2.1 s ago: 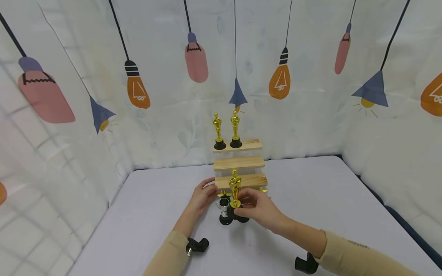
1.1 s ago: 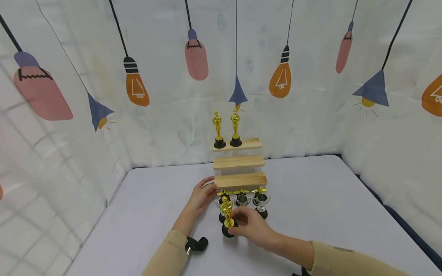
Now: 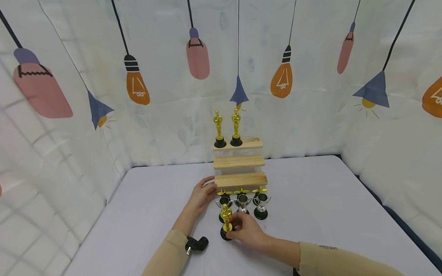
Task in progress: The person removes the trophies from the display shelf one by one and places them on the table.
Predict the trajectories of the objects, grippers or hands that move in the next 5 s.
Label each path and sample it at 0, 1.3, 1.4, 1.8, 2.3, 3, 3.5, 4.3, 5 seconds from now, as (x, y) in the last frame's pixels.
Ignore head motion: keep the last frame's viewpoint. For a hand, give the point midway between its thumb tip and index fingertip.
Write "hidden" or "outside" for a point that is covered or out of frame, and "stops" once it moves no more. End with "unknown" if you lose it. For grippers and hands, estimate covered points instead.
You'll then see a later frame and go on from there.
right hand: (220, 233) (224, 228) (225, 227) (227, 218) (231, 198) (235, 165) (237, 148) (237, 137) (231, 135)

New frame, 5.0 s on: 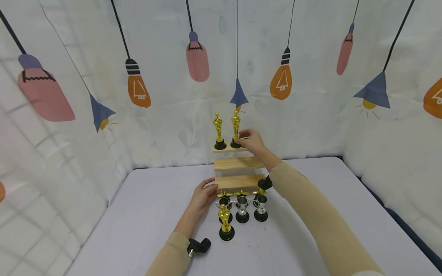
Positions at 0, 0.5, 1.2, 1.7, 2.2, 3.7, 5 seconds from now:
gold statuette trophy: (235, 130) (236, 130) (235, 132) (237, 129) (237, 129) (240, 141) (246, 158)
right hand: (231, 137) (229, 137) (228, 139) (229, 137) (229, 137) (234, 151) (238, 170)

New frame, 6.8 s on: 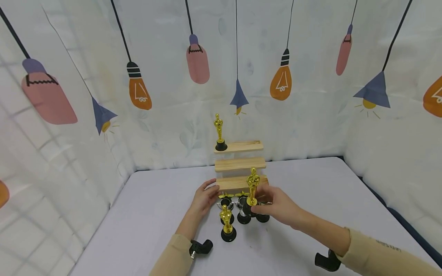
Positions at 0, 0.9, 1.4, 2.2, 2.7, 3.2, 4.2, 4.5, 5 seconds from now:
gold statuette trophy: (253, 193) (252, 212) (251, 219) (248, 222) stops
right hand: (245, 205) (244, 225) (244, 230) (243, 234) (241, 233) (241, 234) (242, 232) (246, 230) (255, 216)

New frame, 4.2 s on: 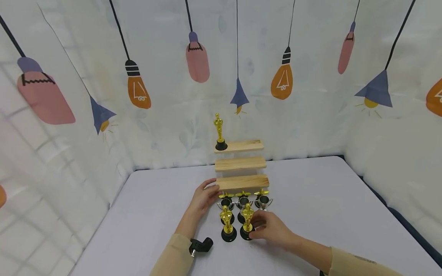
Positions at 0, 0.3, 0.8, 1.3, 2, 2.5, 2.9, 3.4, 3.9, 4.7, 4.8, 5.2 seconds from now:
right hand: (243, 232) (247, 230) (256, 217) (259, 194) (242, 156) (236, 144) (230, 143) (225, 139) (222, 141) (216, 141) stops

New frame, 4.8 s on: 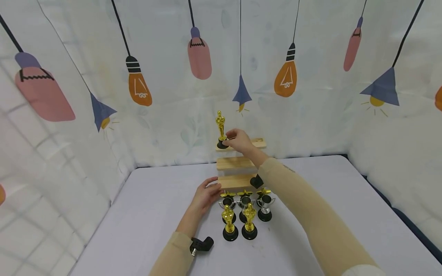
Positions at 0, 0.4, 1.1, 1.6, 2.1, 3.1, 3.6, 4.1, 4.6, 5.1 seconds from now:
gold statuette trophy: (221, 130) (222, 130) (221, 132) (224, 130) (225, 130) (237, 127) (242, 134) (253, 142) (263, 153) (274, 164)
right hand: (217, 139) (215, 139) (215, 141) (216, 139) (216, 139) (229, 137) (234, 144) (245, 154) (254, 164) (264, 175)

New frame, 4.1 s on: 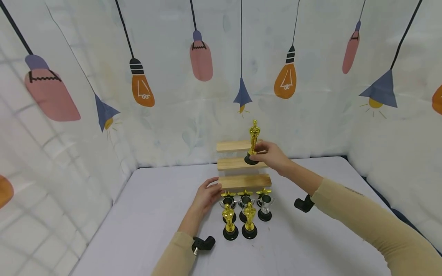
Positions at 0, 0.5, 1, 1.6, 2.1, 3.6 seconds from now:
gold statuette trophy: (253, 143) (263, 153) (273, 164) (281, 179) (283, 193) (270, 216)
right hand: (245, 154) (254, 164) (264, 175) (272, 190) (273, 204) (264, 226)

